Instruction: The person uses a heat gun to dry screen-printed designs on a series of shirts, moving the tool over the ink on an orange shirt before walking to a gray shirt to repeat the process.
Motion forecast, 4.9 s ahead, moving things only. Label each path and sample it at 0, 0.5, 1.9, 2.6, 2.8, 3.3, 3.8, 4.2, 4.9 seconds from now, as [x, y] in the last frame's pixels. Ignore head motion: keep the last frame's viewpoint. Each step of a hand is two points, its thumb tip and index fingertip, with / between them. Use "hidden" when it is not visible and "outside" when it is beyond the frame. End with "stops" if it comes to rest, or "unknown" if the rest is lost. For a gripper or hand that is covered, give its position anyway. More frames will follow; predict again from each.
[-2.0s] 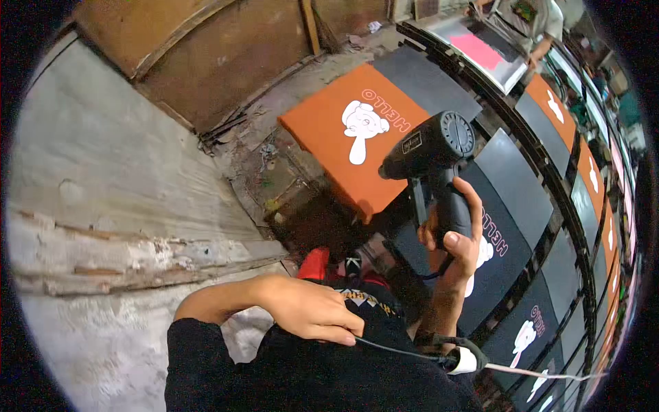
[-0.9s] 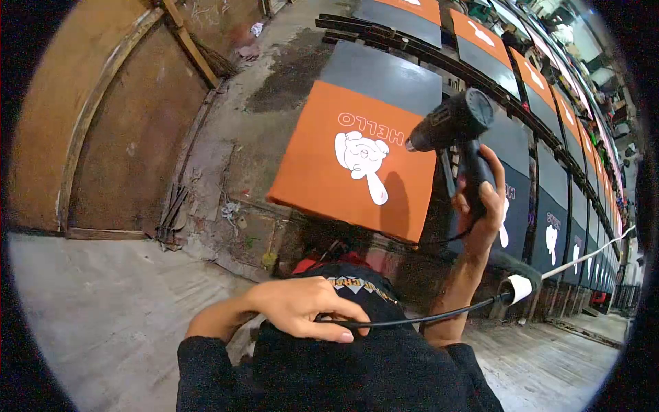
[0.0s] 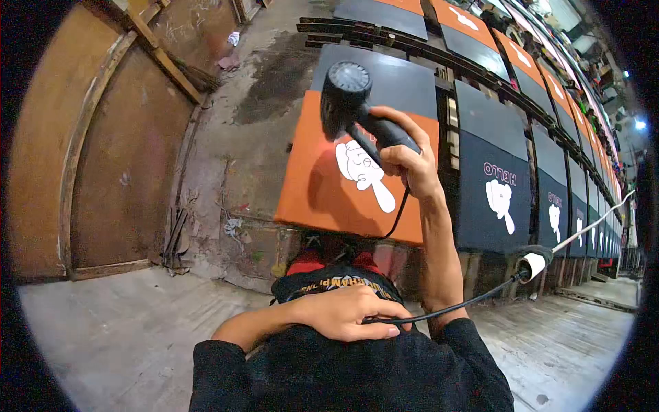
black heat gun: [352, 103] [440, 119] [424, 125] [370, 107] [370, 98] [434, 134] [414, 113] [375, 120] [427, 137]
black power cord with white socket: [453, 307] [450, 311] [458, 296] [457, 289] [457, 292] [457, 290] [455, 293] [455, 291] [460, 295]
left hand: [395, 335]/[406, 326] [387, 336]/[399, 328] [396, 327]/[410, 311] [397, 322]/[408, 308] [396, 322]/[409, 308] [397, 323]/[410, 308] [397, 321]/[407, 308] [395, 323]/[406, 308] [401, 325]/[412, 310]
right hand: [388, 154]/[372, 115] [456, 175]/[456, 136] [458, 182]/[449, 142] [410, 157]/[397, 119] [401, 158]/[388, 117] [475, 191]/[463, 156] [439, 185]/[433, 137] [420, 192]/[401, 145] [462, 207]/[450, 164]

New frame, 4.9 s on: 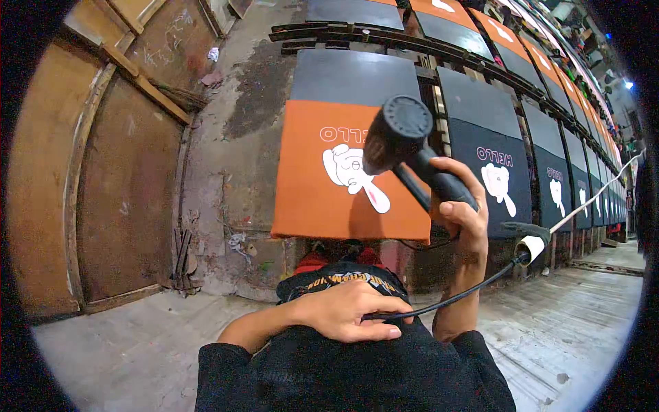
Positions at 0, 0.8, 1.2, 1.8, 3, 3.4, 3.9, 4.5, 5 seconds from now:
black heat gun: [404, 140] [385, 130] [427, 132] [348, 138] [367, 142] [409, 159] [392, 164] [345, 149] [398, 155]
right hand: [447, 210]/[432, 163] [425, 199]/[413, 151] [457, 203]/[446, 158] [402, 206]/[383, 160] [406, 219]/[393, 174] [448, 235]/[437, 188] [434, 238]/[421, 193] [397, 210]/[382, 170] [424, 231]/[420, 184]

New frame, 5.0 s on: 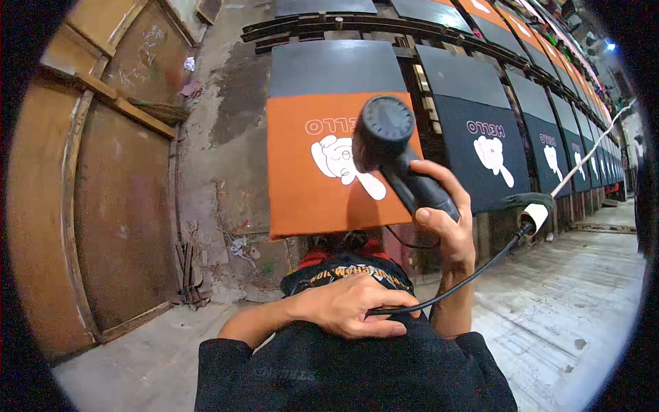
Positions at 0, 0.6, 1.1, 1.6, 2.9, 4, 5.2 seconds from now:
black heat gun: [385, 140] [414, 173] [442, 186] [422, 155] [438, 171] [403, 127] [404, 139]
black power cord with white socket: [461, 284] [481, 305] [489, 309] [492, 299] [492, 292] [492, 287] [493, 286]
left hand: [399, 334]/[413, 313] [407, 348]/[433, 334] [421, 355]/[457, 337] [419, 355]/[454, 325] [417, 350]/[450, 324] [417, 349]/[454, 314] [421, 348]/[456, 314]
right hand: [422, 217]/[412, 168] [435, 251]/[437, 205] [449, 266]/[455, 220] [441, 230]/[441, 185] [460, 250]/[457, 204] [419, 197]/[418, 153] [433, 208]/[430, 164]

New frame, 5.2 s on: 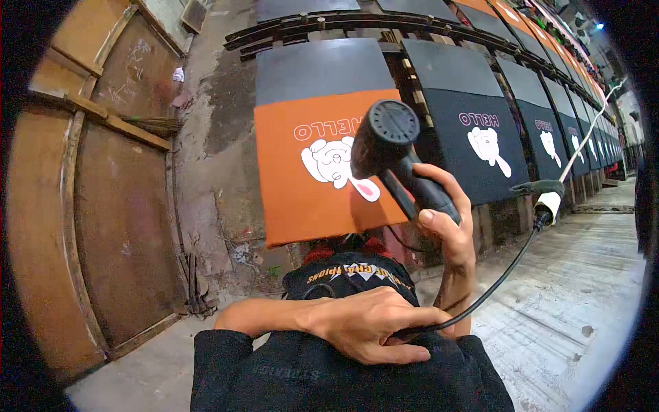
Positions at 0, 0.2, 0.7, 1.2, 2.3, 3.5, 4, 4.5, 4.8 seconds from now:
black heat gun: [388, 144] [386, 118] [361, 103] [329, 91] [371, 98] [352, 121] [352, 123] [305, 131] [334, 142]
right hand: [422, 215]/[418, 168] [410, 179]/[407, 139] [398, 146]/[391, 111] [355, 137]/[348, 102] [401, 145]/[392, 112] [399, 166]/[385, 129] [399, 174]/[385, 136] [352, 180]/[336, 140] [389, 191]/[371, 152]

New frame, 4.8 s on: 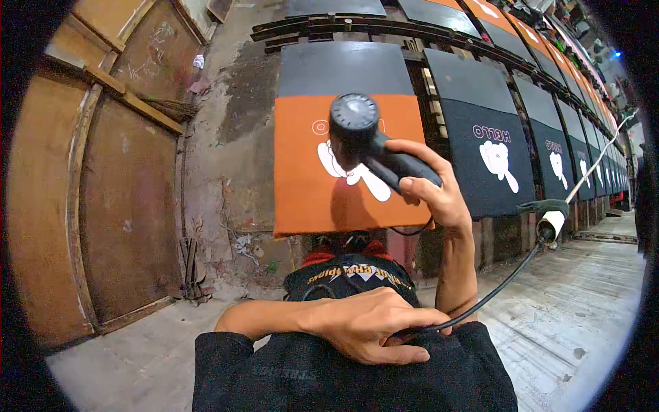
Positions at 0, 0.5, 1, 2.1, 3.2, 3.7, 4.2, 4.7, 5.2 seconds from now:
black heat gun: [356, 134] [386, 137] [326, 123] [365, 135] [358, 130] [398, 126] [358, 90] [320, 128] [379, 142]
right hand: [405, 186]/[390, 147] [426, 196]/[416, 156] [368, 167]/[353, 131] [403, 196]/[392, 157] [398, 187]/[386, 149] [440, 172]/[429, 140] [385, 134]/[376, 105] [370, 166]/[351, 134] [424, 203]/[412, 163]

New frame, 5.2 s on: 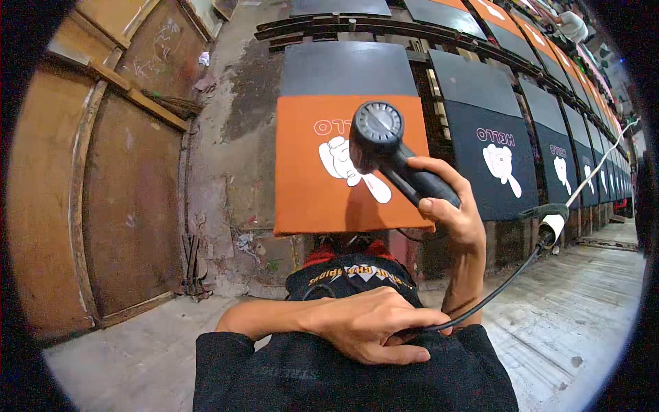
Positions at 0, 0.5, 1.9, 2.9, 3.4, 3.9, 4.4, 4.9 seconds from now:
black heat gun: [379, 142] [401, 112] [399, 133] [408, 187] [383, 131] [339, 96] [422, 127] [271, 140]
black power cord with white socket: [489, 297] [492, 293] [493, 291] [444, 302] [447, 313] [457, 308] [445, 308] [316, 316]
left hand: [416, 357]/[449, 324] [420, 353]/[451, 320] [421, 355]/[452, 320] [373, 354]/[406, 318] [380, 367]/[412, 324] [394, 360]/[418, 321] [369, 352]/[391, 323] [231, 335]/[252, 326]
right hand: [422, 205]/[412, 164] [440, 158]/[430, 127] [444, 191]/[433, 150] [437, 257]/[442, 213] [404, 199]/[407, 156] [370, 136]/[364, 106] [450, 180]/[450, 142] [305, 234]/[331, 165]

